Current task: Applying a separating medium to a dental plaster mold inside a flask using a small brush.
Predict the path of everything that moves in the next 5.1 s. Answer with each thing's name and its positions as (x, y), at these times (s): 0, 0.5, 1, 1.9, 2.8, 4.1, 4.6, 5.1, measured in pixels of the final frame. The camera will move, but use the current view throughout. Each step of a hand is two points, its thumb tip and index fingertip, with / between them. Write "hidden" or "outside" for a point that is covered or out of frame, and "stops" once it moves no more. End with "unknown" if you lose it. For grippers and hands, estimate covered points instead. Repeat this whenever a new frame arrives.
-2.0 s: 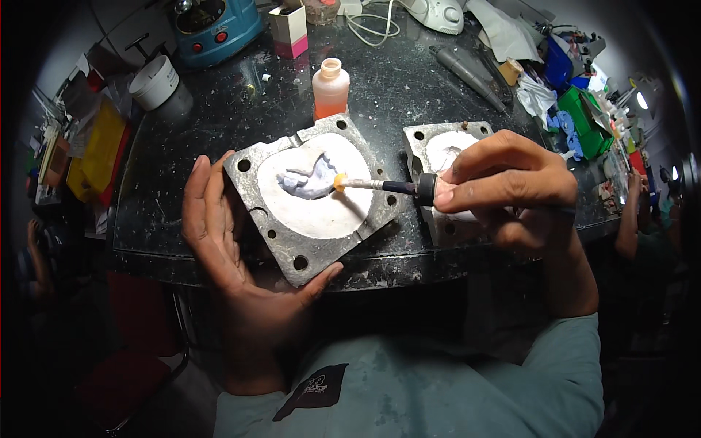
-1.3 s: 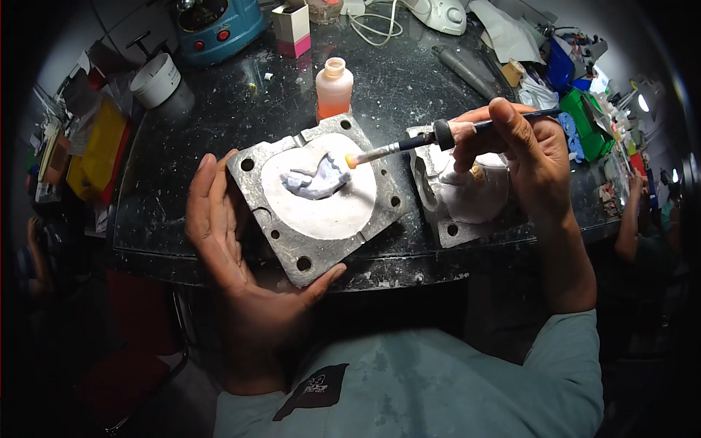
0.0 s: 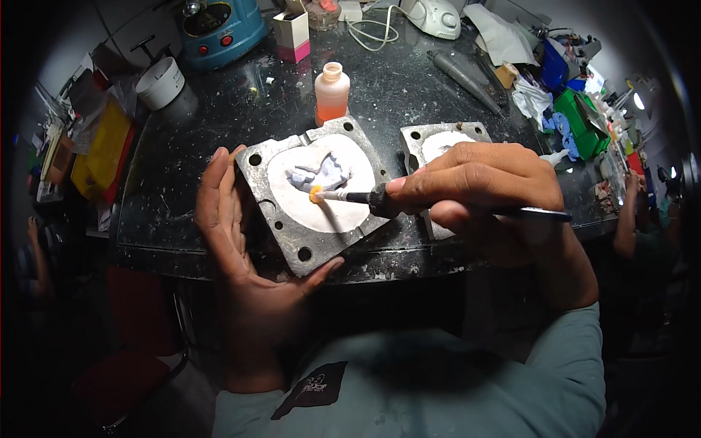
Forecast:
metal flask half with white plaster and blue-grey dental cast: hidden (318, 195) (336, 191) (323, 188) (325, 191) (326, 184) stops
small black-handled brush: (427, 205) (457, 189) (445, 193) (423, 161) (360, 109) (433, 159) (423, 147) (425, 135)
right hand: (439, 227)/(414, 186) (483, 162)/(449, 157) (486, 198)/(437, 180) (463, 156)/(421, 148) (388, 85)/(353, 133) (479, 150)/(419, 146) (469, 142)/(420, 143) (457, 136)/(410, 142)

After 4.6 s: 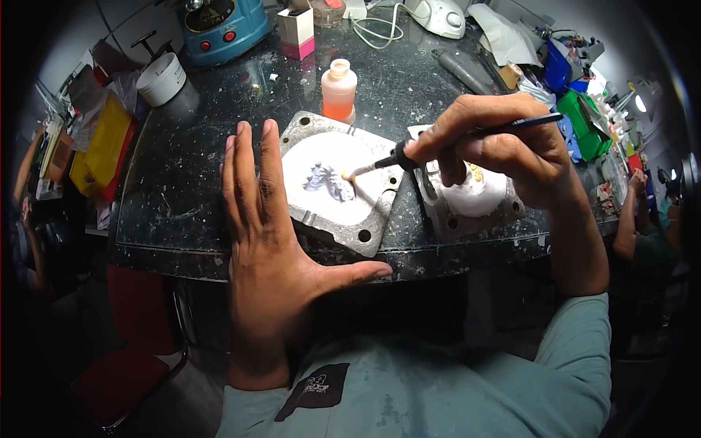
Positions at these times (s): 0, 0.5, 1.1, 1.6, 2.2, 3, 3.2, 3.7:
small black-handled brush: (438, 147) (440, 135) (439, 136) (444, 130) (410, 137) (363, 117) (361, 125) (363, 129)
left hand: (373, 263)/(267, 123) (358, 251)/(263, 126) (303, 257)/(249, 126) (300, 224)/(246, 135) (308, 237)/(252, 132) (358, 241)/(263, 128) (358, 239)/(265, 130) (352, 238)/(261, 131)
right hand: (484, 143)/(435, 142) (473, 137)/(424, 141) (467, 129)/(425, 134) (463, 129)/(427, 122) (429, 134)/(384, 131) (391, 93)/(367, 116) (392, 107)/(364, 129) (380, 104)/(362, 120)

